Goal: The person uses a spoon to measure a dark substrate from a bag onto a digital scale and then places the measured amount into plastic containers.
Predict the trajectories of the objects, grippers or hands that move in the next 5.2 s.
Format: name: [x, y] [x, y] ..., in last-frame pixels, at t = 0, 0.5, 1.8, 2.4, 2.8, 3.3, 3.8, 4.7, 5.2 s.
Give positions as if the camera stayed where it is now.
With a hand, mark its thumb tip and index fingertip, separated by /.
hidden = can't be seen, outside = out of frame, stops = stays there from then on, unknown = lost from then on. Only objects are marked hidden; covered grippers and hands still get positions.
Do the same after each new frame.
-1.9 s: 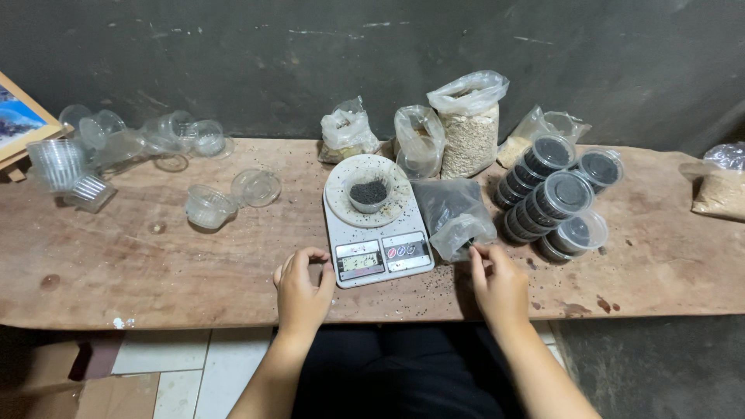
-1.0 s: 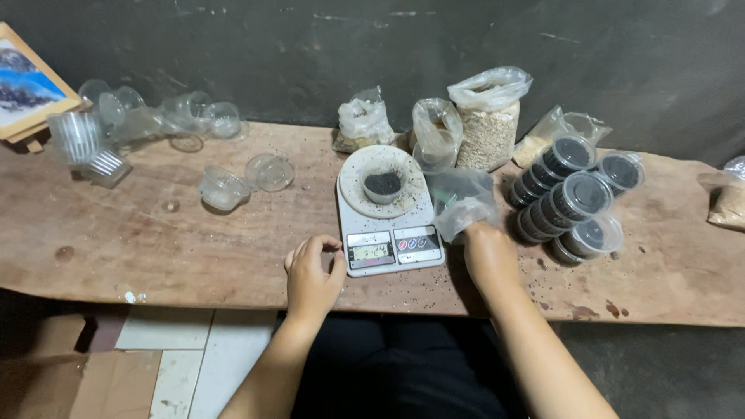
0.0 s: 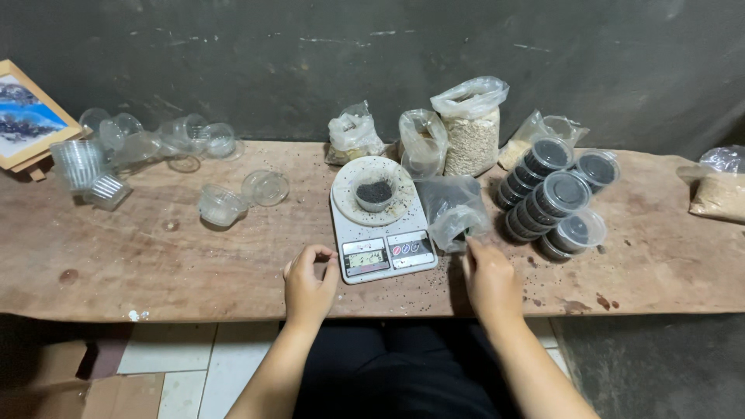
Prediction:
green plastic spoon: [464, 234] [462, 236] [462, 245] [468, 243] [476, 247] [476, 258] [474, 267] [396, 201] [389, 189]
right hand: [468, 254]/[467, 242] [467, 247]/[460, 237] [477, 246]/[469, 239] [489, 248]/[483, 242] [504, 259]/[496, 252] [508, 269]/[499, 262] [510, 283]/[499, 277] [439, 210]/[432, 206] [411, 192]/[406, 188]

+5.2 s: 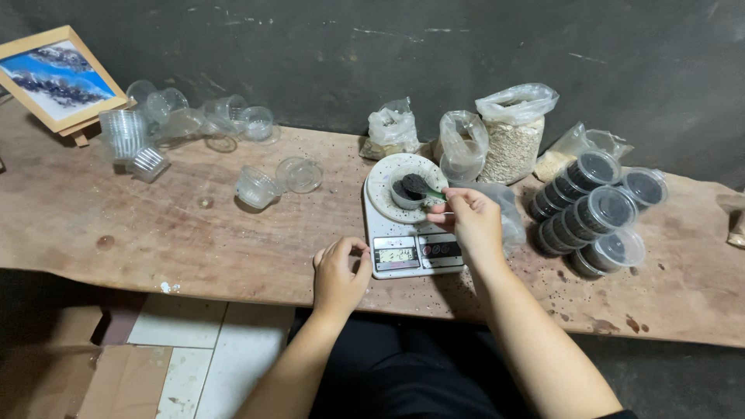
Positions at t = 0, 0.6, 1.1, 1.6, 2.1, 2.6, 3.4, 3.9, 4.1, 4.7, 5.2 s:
green plastic spoon: [426, 190] [424, 185] [544, 208] [506, 249] [498, 247] hidden hidden [497, 235] [496, 244] stops
right hand: [449, 195]/[443, 190] [439, 200]/[433, 189] [587, 242]/[584, 225] [528, 266]/[531, 261] [507, 252]/[509, 251] [500, 232]/[497, 240] [503, 227]/[500, 237] [504, 241]/[506, 246] [502, 247]/[501, 250] [495, 260]/[500, 262] [496, 262]/[496, 263]

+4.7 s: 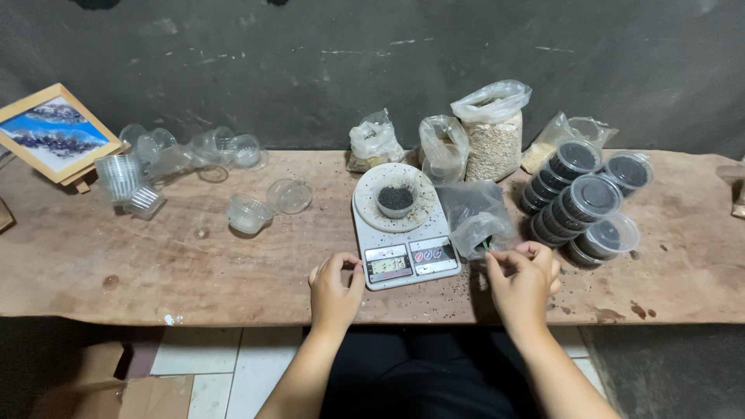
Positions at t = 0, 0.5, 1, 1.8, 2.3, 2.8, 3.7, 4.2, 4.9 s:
green plastic spoon: [485, 246] [486, 247] [477, 249] [477, 250] [484, 248] [495, 255] [484, 282] [453, 228] [408, 198]
right hand: [489, 259]/[494, 261] [491, 260]/[491, 262] [477, 259]/[475, 258] [485, 254]/[485, 255] [498, 257]/[498, 256] [522, 268]/[521, 268] [524, 297]/[529, 301] [493, 235]/[492, 237] [431, 204]/[432, 201]

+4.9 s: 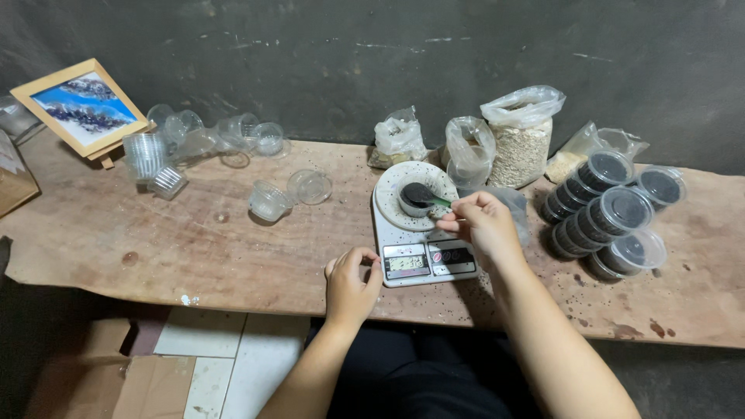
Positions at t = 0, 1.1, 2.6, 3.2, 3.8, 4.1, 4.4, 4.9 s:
green plastic spoon: [431, 198] [535, 270] [500, 261] [497, 263] [505, 260] [506, 259] [497, 266] [499, 261]
right hand: [453, 205]/[454, 203] [564, 305]/[561, 308] [506, 273]/[509, 275] [499, 279]/[498, 279] [515, 269]/[514, 268] [513, 264]/[513, 263] [505, 277]/[501, 278] [510, 266]/[507, 266]

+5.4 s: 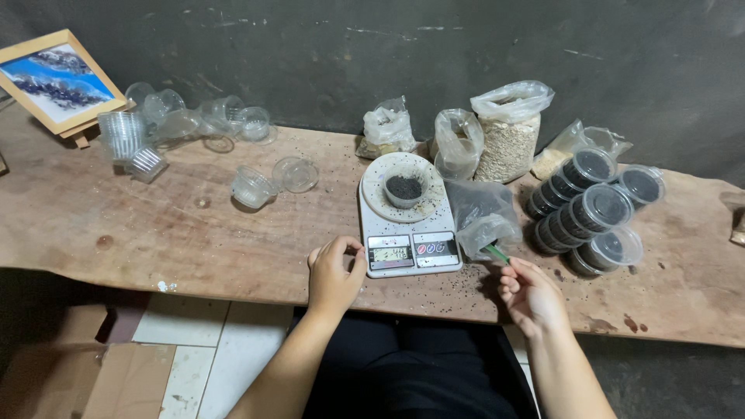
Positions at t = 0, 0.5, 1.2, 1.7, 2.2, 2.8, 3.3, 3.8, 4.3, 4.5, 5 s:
green plastic spoon: [495, 251] [508, 261] [515, 264] [460, 200] [429, 185] [427, 184] [516, 199] [512, 249] [493, 247] stops
right hand: [514, 260]/[511, 260] [535, 279]/[539, 280] [558, 285]/[563, 288] [499, 216]/[498, 216] [460, 196]/[460, 196] [445, 207]/[442, 204] [555, 224]/[556, 226] [543, 268]/[542, 271] [499, 256]/[500, 255] [495, 256]/[496, 256] [496, 255]/[494, 256]

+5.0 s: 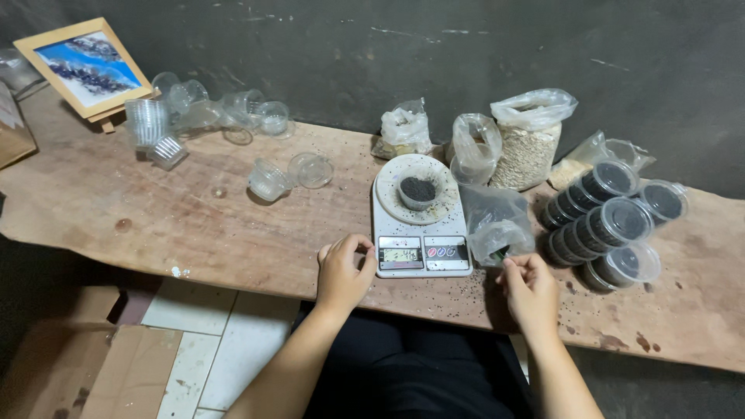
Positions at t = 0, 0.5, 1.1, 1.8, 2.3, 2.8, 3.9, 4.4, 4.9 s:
green plastic spoon: [501, 255] [500, 257] [513, 263] [529, 281] [490, 249] [434, 188] [517, 247] [509, 248] [500, 248]
right hand: [507, 262]/[504, 263] [515, 260]/[513, 260] [538, 279]/[540, 281] [569, 312]/[571, 313] [529, 272]/[529, 274] [460, 206]/[460, 206] [549, 271]/[551, 278] [530, 273]/[535, 273] [500, 264]/[504, 262]

